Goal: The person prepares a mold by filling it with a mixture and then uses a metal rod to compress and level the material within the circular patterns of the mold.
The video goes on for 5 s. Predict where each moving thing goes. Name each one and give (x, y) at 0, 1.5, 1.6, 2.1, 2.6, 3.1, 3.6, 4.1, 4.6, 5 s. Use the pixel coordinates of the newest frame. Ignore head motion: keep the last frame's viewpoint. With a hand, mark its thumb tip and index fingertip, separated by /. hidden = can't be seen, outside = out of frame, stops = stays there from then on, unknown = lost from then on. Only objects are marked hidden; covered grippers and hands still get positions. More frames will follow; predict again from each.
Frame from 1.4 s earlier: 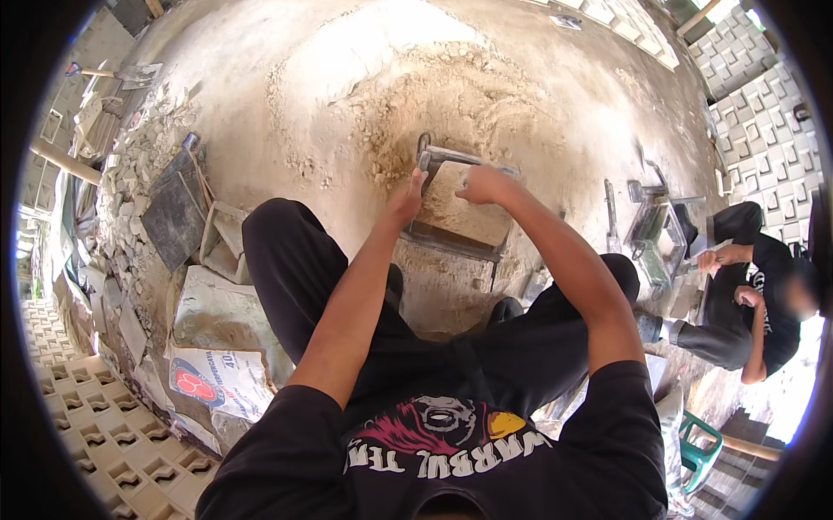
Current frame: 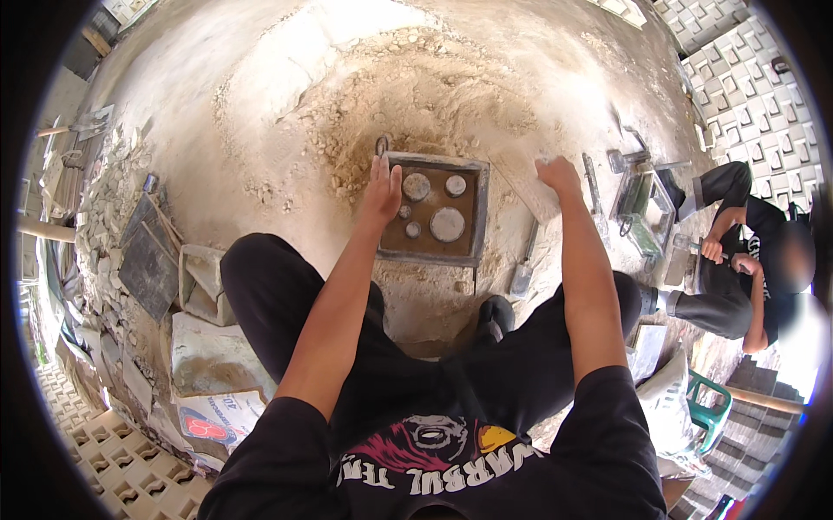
square metal plate with handle: (531, 179) (498, 121) (505, 125) (470, 145) (442, 197) (437, 210) (490, 178) (499, 192) (480, 206) (514, 192)
left hand: (396, 169)/(383, 156) (416, 168)/(395, 151) (412, 168)/(391, 152) (368, 156)/(379, 150) (380, 179)/(395, 179) (373, 183)/(386, 184) (397, 196)/(397, 172) (394, 247)/(387, 236) (420, 218)/(418, 193) (407, 192)/(396, 167)
right hand: (538, 162)/(554, 165) (489, 116)/(507, 116) (487, 112)/(503, 116) (474, 148)/(490, 147) (428, 202)/(441, 187) (422, 212)/(429, 201) (482, 171)/(483, 169) (498, 180)/(508, 172) (480, 199)/(477, 198) (508, 187)/(506, 184)

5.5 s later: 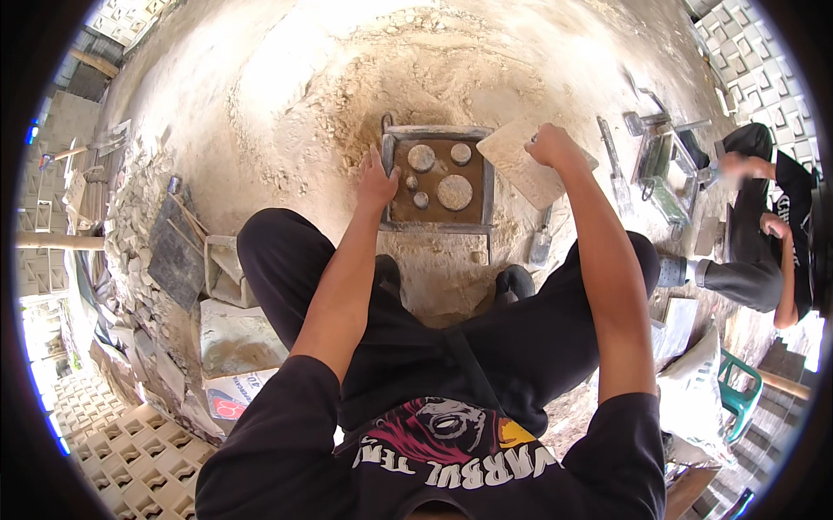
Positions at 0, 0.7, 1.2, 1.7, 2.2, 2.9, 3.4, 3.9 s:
square metal plate with handle: (536, 160) (523, 134) (514, 110) (497, 90) (505, 99) (515, 114) (441, 177) (457, 160)
left hand: (398, 170)/(370, 147) (393, 132)/(389, 128) (401, 136)/(388, 134) (402, 138)/(387, 137) unknown
right hand: (531, 148)/(539, 144) (522, 124)/(540, 126) (513, 103)/(528, 102) (475, 86)/(490, 84) (491, 87)/(507, 90) (498, 92)/(514, 101) (444, 152)/(448, 168) (462, 133)/(461, 138)

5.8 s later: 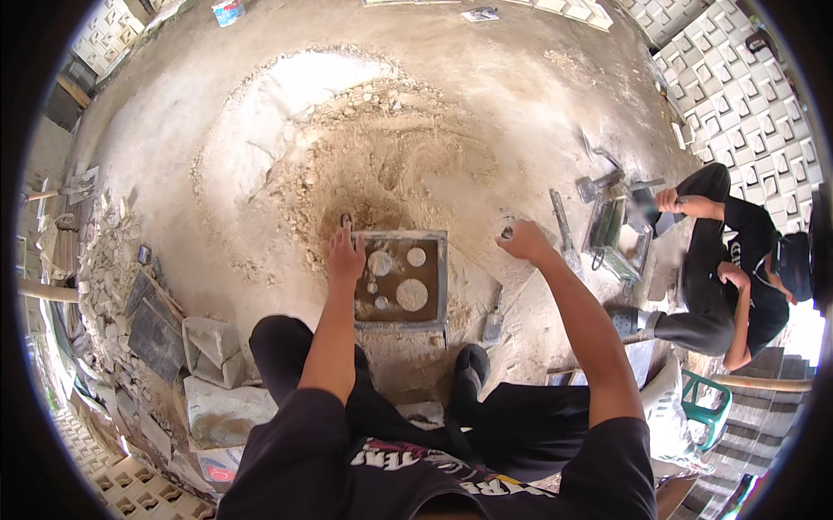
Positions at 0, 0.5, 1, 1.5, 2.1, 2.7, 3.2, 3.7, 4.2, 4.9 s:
square metal plate with handle: (492, 239) (433, 191) (462, 184) (460, 178) (472, 255) (470, 289) (504, 232) (482, 204) (424, 185) (471, 186)
left hand: (361, 236)/(347, 223) (361, 245)/(348, 234) (361, 244)/(348, 234) (358, 242)/(346, 235) (373, 252)/(357, 236) (425, 299)/(425, 274) (374, 233)/(361, 220) (382, 239)/(372, 230) (386, 241)/(372, 231) (380, 250)/(362, 226)
right hand: (497, 238)/(516, 237) (419, 182)/(432, 176) (444, 180)/(455, 176) (460, 180)/(473, 180) (475, 259)/(488, 255) (453, 287)/(454, 283) (502, 231)/(516, 225) (484, 208)/(497, 201) (408, 178)/(419, 177) (463, 180)/(473, 178)

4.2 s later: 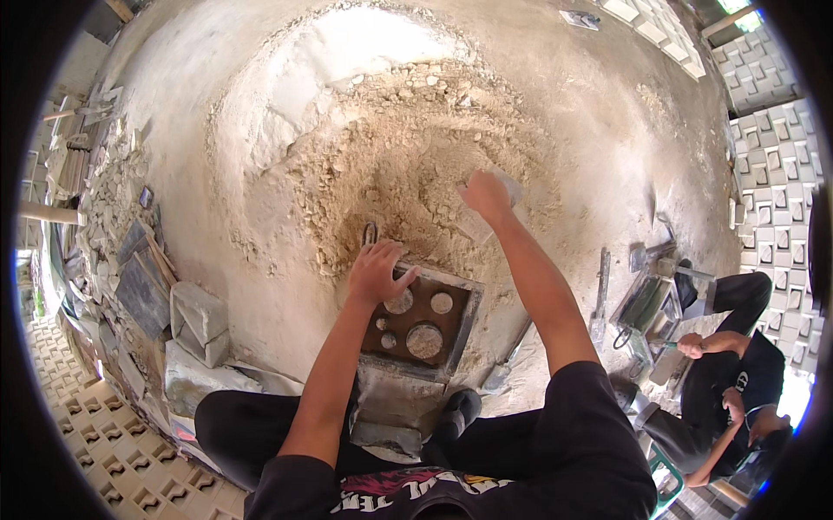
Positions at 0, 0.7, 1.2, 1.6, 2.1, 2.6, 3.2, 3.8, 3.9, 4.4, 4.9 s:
square metal plate with handle: (476, 203) (533, 235) (492, 327) (414, 395) (383, 376) (501, 352) (502, 306) (516, 282) (523, 279) (487, 330) (529, 308)
left hand: (416, 267)/(403, 248) (406, 277)/(393, 241) (373, 293)/(365, 269) (378, 306)/(371, 289) (369, 308)/(360, 306) (369, 306)/(358, 288) (422, 318)/(411, 288) (408, 278)/(395, 246) (399, 278)/(387, 246) (382, 277)/(385, 261) (402, 297)/(405, 282)
right hand: (461, 190)/(474, 191) (526, 226)/(537, 223) (496, 324)/(513, 317) (417, 378)/(413, 387) (393, 355)/(388, 353) (511, 337)/(503, 349) (494, 308)/(497, 305) (518, 286)/(519, 283) (524, 290)/(524, 285) (472, 339)/(483, 327) (553, 299)/(548, 302)

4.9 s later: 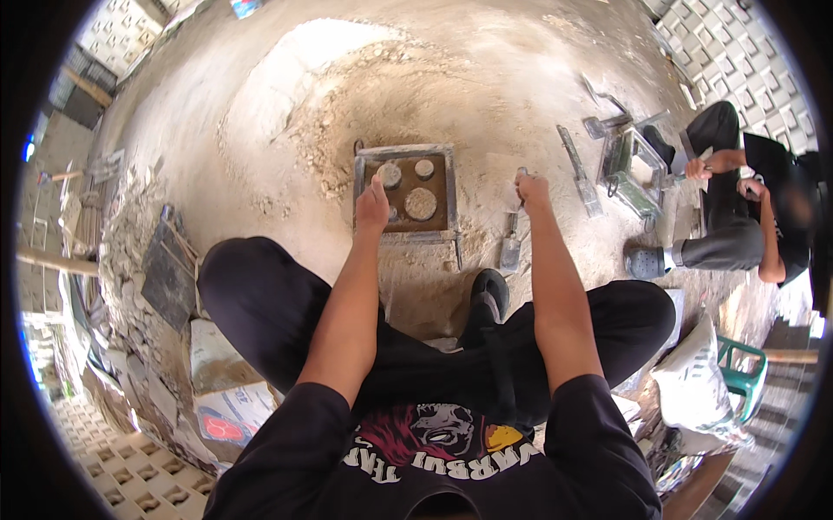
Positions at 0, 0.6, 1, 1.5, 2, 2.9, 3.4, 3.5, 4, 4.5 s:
square metal plate with handle: (501, 188) (479, 176) stops
metal tamping rod with flat head: (512, 231) (514, 211) (515, 210) (522, 152) (492, 131) (520, 171) (504, 167) (501, 174) (428, 175) (395, 169)
left hand: (379, 177)/(383, 180) (425, 209)/(412, 188) (433, 208)/(423, 183) (408, 195)/(402, 172) (425, 196)/(410, 172) (411, 235)/(407, 207) unknown
right hand: (517, 174)/(516, 180) (493, 221)/(506, 221) (494, 223)/(505, 223) (498, 167)/(497, 179) (473, 149)/(470, 161) (447, 126)/(443, 147) (418, 114)/(414, 142) (418, 121)/(417, 152) (437, 137)/(437, 169) (430, 152)/(432, 179)

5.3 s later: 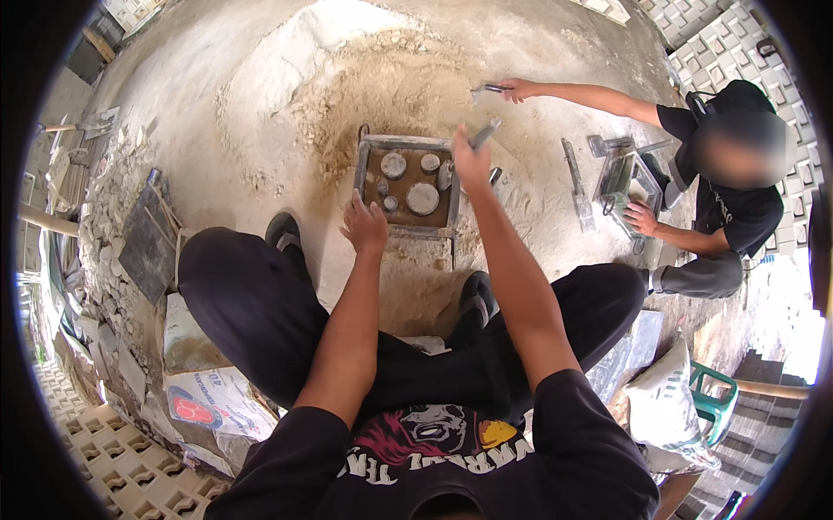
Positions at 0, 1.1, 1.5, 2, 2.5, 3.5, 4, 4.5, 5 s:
metal tamping rod with flat head: (469, 149) (465, 136) (458, 125) (466, 147) (467, 167) (458, 173) (470, 165) (459, 124) (456, 119)
left hand: (375, 203)/(356, 190) (397, 128)/(382, 122) (359, 125)/(356, 109) (392, 136)/(381, 126) (401, 138)/(388, 125) (408, 145)/(391, 137) (386, 150)/(372, 141) (392, 148)/(378, 139) (375, 146)/(365, 137)
right hand: (462, 130)/(457, 149) (459, 89)/(456, 116) (454, 97)/(453, 123) (464, 112)/(460, 136) (462, 134)/(455, 158) (454, 145)/(452, 169) (460, 131)/(454, 150) (450, 96)/(448, 120) (445, 100)/(453, 120)

